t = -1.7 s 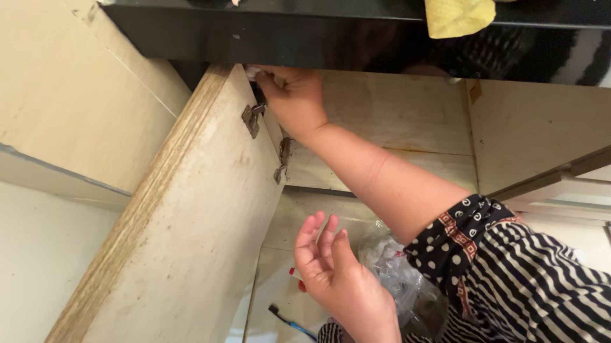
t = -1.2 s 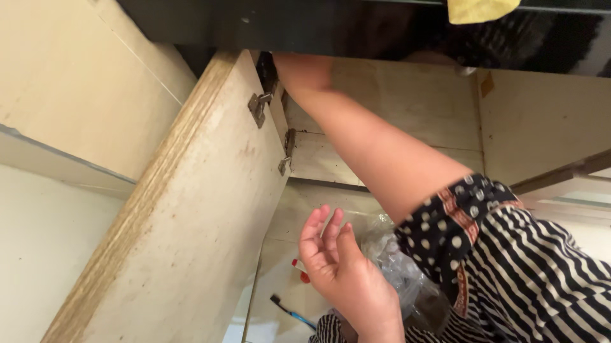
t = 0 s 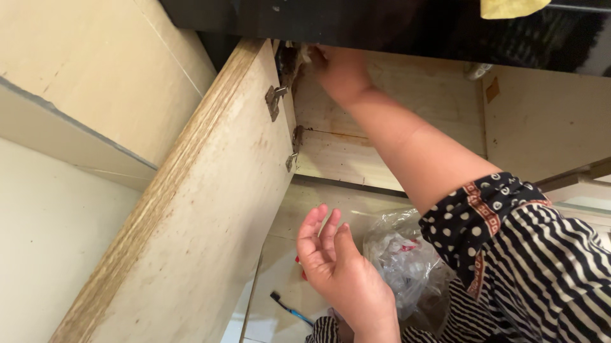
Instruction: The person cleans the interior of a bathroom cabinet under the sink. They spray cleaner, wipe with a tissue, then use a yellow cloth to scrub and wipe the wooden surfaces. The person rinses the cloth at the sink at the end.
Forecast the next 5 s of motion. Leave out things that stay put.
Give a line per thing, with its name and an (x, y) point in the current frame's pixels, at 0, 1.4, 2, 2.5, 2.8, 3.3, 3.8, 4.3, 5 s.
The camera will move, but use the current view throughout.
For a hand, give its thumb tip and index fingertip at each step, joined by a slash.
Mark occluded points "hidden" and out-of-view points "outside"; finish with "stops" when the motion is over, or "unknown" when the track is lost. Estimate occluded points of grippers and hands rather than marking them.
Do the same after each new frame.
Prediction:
crumpled white tissue: (305, 54) (297, 72) (290, 91) (282, 112) (295, 79) (288, 99) (409, 177) (469, 220) hidden
clear plastic trash bag: (406, 267) (406, 267) (406, 267) (406, 267) (406, 267) (406, 267) (406, 267) (424, 256) (426, 257)
left hand: (342, 232)/(319, 214) (342, 232)/(320, 213) (344, 233)/(320, 216) (344, 232)/(321, 215) (345, 231)/(322, 214) (340, 229)/(317, 213) (339, 227)/(315, 212) (426, 293)/(398, 266) (430, 268)/(412, 244)
right hand: (312, 51)/(312, 42) (300, 73)/(298, 66) (297, 98)/(292, 84) (291, 116)/(288, 110) (300, 93)/(294, 86) (292, 106)/(288, 103) (420, 183)/(409, 174) (483, 230)/(476, 218) (415, 269)/(414, 251)

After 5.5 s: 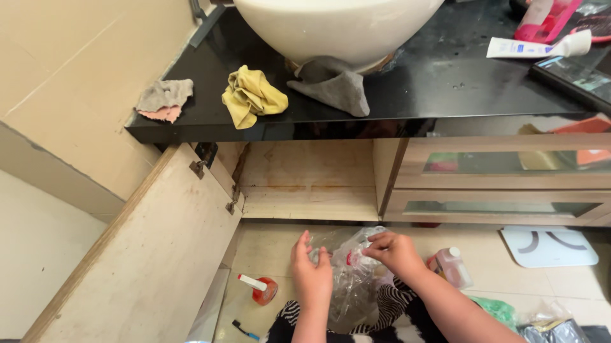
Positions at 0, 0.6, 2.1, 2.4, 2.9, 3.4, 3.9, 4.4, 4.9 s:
yellow cloth: (252, 95) (252, 95) (307, 195) (278, 177) (283, 169) (273, 175) (261, 182) (264, 175) (269, 188)
clear plastic trash bag: (351, 274) (367, 267) stops
left hand: (322, 250)/(306, 232) (301, 222)/(283, 209) (269, 230)/(256, 217) (268, 228)/(258, 215) (281, 241)/(274, 230) (282, 236)/(276, 225) (291, 230)/(285, 221) (290, 234)/(283, 226) (308, 240)/(305, 228)
right hand: (366, 249)/(366, 243) (281, 103)/(280, 78) (308, 192)/(306, 192) (279, 181)/(277, 167) (283, 173)/(283, 168) (275, 191)/(261, 194) (270, 185)/(258, 181) (271, 177)/(264, 174) (268, 186)/(256, 186)

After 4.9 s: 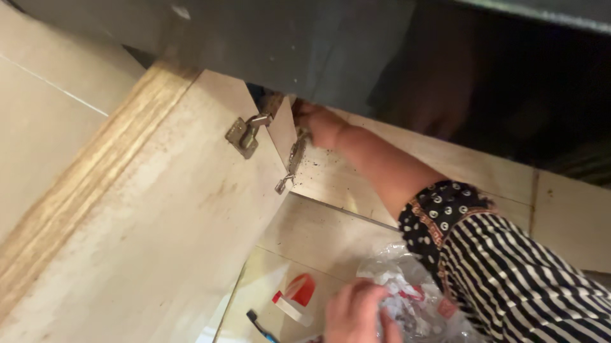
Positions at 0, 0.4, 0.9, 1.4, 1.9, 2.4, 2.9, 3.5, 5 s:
yellow cloth: (315, 141) (317, 162) (336, 169) (336, 169) (336, 169) (336, 169) (336, 169) (336, 169) (317, 167)
clear plastic trash bag: (412, 295) (419, 306) (437, 313) (426, 319) (415, 324) (399, 313) (375, 273) (366, 271) (353, 267)
left hand: (385, 313)/(384, 285) (449, 320)/(432, 316) outside/(453, 308) outside/(437, 329) (378, 278)/(372, 275) (337, 278)/(345, 270) (311, 218)/(306, 211) (339, 250)/(336, 237) (328, 286)/(327, 280)
right hand: (314, 137)/(293, 128) (336, 164)/(313, 163) (412, 223)/(413, 217) outside (489, 327)/(473, 316) (457, 314)/(422, 280) (390, 272)/(382, 240) (372, 260)/(368, 241) (338, 178)/(317, 154)

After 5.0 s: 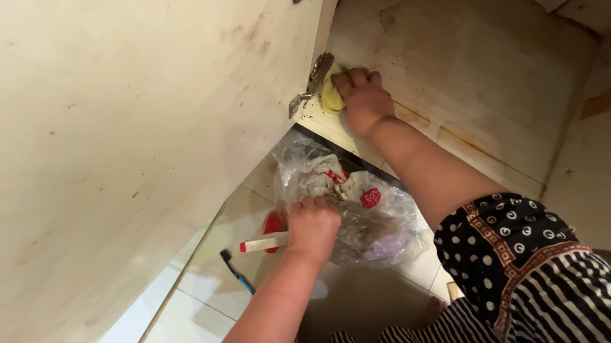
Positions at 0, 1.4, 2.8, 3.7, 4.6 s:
yellow cloth: (333, 91) (377, 93) (329, 100) (343, 88) (345, 98)
clear plastic trash bag: (348, 208) (351, 196) (349, 195) (350, 193) (354, 197)
left hand: (323, 220)/(323, 214) (312, 189)/(315, 187) (320, 189)/(322, 186) (316, 192)/(320, 186) (312, 185)/(314, 183)
right hand: (355, 108)/(336, 75) (395, 120)/(379, 90) (337, 119)/(328, 85) (349, 97)/(341, 73) (363, 114)/(337, 94)

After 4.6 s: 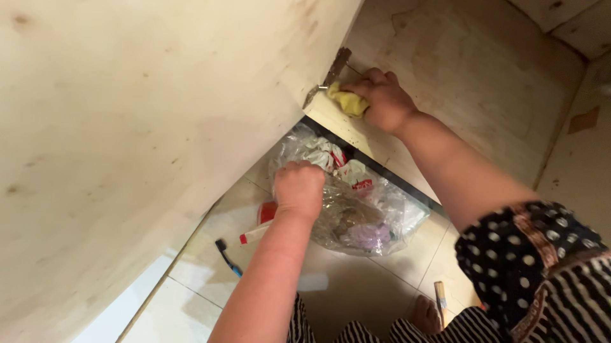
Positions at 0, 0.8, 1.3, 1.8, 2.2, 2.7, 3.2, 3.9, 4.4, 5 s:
yellow cloth: (349, 100) (377, 163) (446, 144) (430, 102) (532, 146) (466, 74) (341, 150) (346, 125) (476, 149) (418, 196)
clear plastic trash bag: (348, 198) (342, 197) (345, 197) (343, 201) (343, 202) (348, 203) (343, 204) (340, 198) (334, 194) (358, 221)
left hand: (308, 182)/(310, 180) (314, 176)/(316, 176) (315, 180)/(316, 181) (316, 183)/(318, 182) (316, 182)/(318, 182) (319, 189)/(322, 181) (302, 195)/(307, 186) (309, 189)/(311, 186) (310, 186)/(312, 184) (337, 200)/(340, 191)
right hand: (366, 118)/(343, 95) (393, 177)/(377, 146) (442, 158)/(454, 137) (419, 124)/(431, 109) (489, 136)/(497, 131) (450, 79)/(466, 69) (361, 171)/(342, 150) (360, 147)/(345, 127) (470, 165)/(477, 145) (429, 179)/(413, 169)

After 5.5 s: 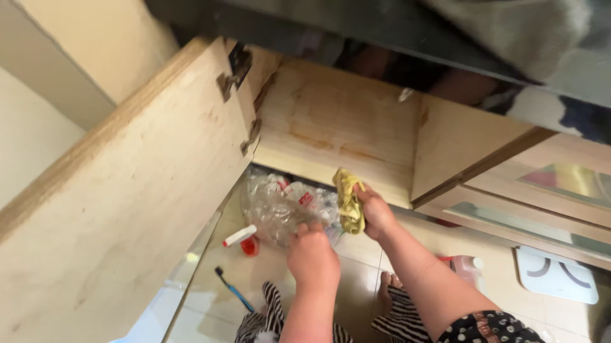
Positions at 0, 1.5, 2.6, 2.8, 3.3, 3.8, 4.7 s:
yellow cloth: (348, 201) (290, 117) hidden hidden (319, 149) (309, 159) (350, 199)
left hand: (321, 245)/(317, 231) (300, 221)/(289, 199) (290, 176)/(282, 159) (291, 177)/(282, 158) (303, 176)/(302, 163) (293, 248)/(292, 241) (305, 237)/(298, 216)
right hand: (356, 186)/(346, 183) (295, 119)/(294, 107) (286, 138)/(281, 129) (285, 146)/(275, 139) (332, 156)/(319, 145) (314, 168)/(311, 155) (351, 184)/(340, 188)

